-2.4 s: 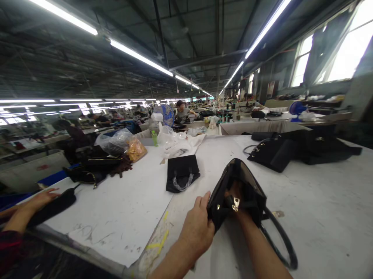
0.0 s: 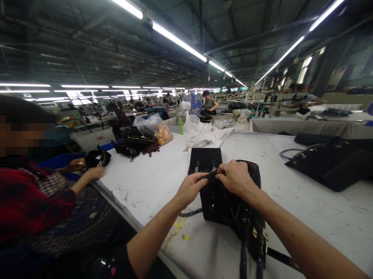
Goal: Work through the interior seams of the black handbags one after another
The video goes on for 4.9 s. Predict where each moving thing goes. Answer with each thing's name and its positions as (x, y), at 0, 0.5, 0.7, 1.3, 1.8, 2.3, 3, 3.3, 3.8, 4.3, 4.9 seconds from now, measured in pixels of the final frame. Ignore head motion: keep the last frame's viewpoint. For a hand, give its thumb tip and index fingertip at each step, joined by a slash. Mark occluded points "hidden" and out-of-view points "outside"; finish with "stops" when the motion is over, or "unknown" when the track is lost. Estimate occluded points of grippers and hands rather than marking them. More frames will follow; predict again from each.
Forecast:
black handbag with gold hardware: (231, 201) (231, 203) (232, 204) (235, 202) (236, 203) (242, 202) (239, 200) (238, 201) (245, 205) (245, 207) (241, 191)
left hand: (209, 181)/(212, 175) (211, 181)/(213, 176) (214, 175)/(215, 174) (216, 177)/(217, 177) (217, 178)/(217, 180) (233, 176)/(233, 177) (231, 178)/(238, 173) (238, 175)/(237, 171) (234, 177)/(239, 175) (234, 177)/(241, 178) (225, 165)/(222, 169)
right hand: (217, 174)/(219, 176) (217, 173)/(218, 177) (223, 172)/(223, 175) (235, 167)/(235, 170) (235, 167)/(233, 169) (247, 170)/(244, 169) (245, 166)/(244, 164) (243, 165)/(242, 164) (248, 170)/(247, 170) (248, 168)/(248, 169) (256, 168)/(257, 165)

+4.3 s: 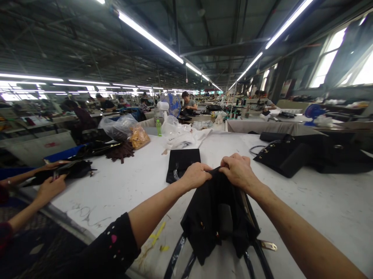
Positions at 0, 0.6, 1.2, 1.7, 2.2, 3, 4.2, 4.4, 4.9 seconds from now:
black handbag with gold hardware: (220, 206) (216, 191) (211, 200) (209, 198) (207, 198) (205, 198) (203, 200) (204, 200) (211, 197)
left hand: (210, 178)/(216, 177) (201, 167)/(198, 171) (208, 183)/(209, 177) (201, 169)/(199, 172) (201, 165)/(197, 168) (200, 165)/(196, 166) (191, 165)/(188, 165) (190, 164)/(188, 165) (187, 180)/(190, 171)
right hand: (222, 167)/(222, 169) (228, 168)/(229, 164) (228, 190)/(230, 181) (227, 180)/(228, 179) (225, 175)/(226, 177) (214, 171)/(214, 173) (204, 168)/(206, 173) (203, 168)/(206, 174) (206, 175)/(210, 179)

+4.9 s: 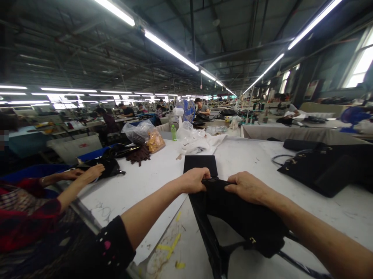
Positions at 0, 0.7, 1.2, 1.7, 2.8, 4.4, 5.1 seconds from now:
black handbag with gold hardware: (233, 213) (234, 213) (234, 212) (235, 214) (222, 209) (269, 201) (282, 199)
left hand: (205, 191)/(208, 180) (215, 184)/(214, 180) (215, 181)/(213, 181) (214, 177)/(211, 178) (200, 184)/(201, 180) (193, 166)/(191, 156) (217, 196)/(217, 180)
right hand: (227, 187)/(231, 192) (228, 184)/(232, 189) (228, 184)/(231, 189) (227, 184)/(232, 191) (212, 177)/(211, 178) (306, 180)/(299, 171) unknown

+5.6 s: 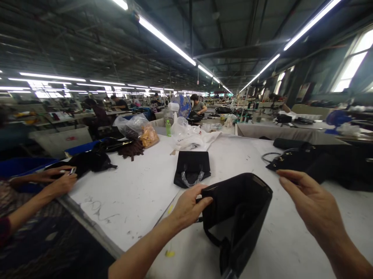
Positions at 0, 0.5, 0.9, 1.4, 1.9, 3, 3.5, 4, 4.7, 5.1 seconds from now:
black handbag with gold hardware: (239, 213) (240, 212) (243, 215) (239, 220) (239, 220) (242, 220) (251, 221) (249, 219) (249, 222) (257, 227)
left hand: (209, 199)/(213, 191) (214, 196)/(215, 189) (213, 190)/(214, 184) (215, 191)/(215, 186) (217, 190)/(217, 187) (219, 187)/(224, 185) (229, 185)/(228, 189) (230, 187)/(230, 190) (245, 186)/(240, 186) (238, 186)/(235, 192)
right hand: (282, 179)/(281, 174) (248, 181)/(248, 179) (261, 199)/(254, 201) (234, 187)/(234, 192) (236, 184)/(240, 191) (238, 181)/(241, 187) (250, 185)/(250, 190) (254, 178)/(252, 170) (255, 178)/(253, 178) (262, 185)/(256, 180)

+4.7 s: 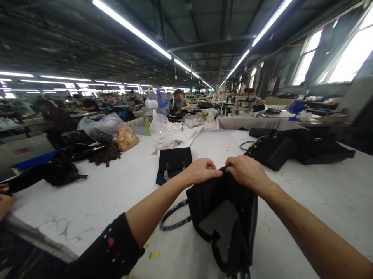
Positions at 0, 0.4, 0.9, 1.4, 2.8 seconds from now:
black handbag with gold hardware: (225, 209) (230, 212) (232, 211) (233, 212) (215, 199)
left hand: (220, 177)/(216, 177) (213, 177)/(211, 183) (217, 176)/(222, 172) (217, 176)/(220, 172) (212, 172)/(210, 174)
right hand: (228, 168)/(228, 168) (234, 174)/(230, 170) (229, 169)/(228, 173) (229, 167)/(229, 170) (243, 186)/(241, 183)

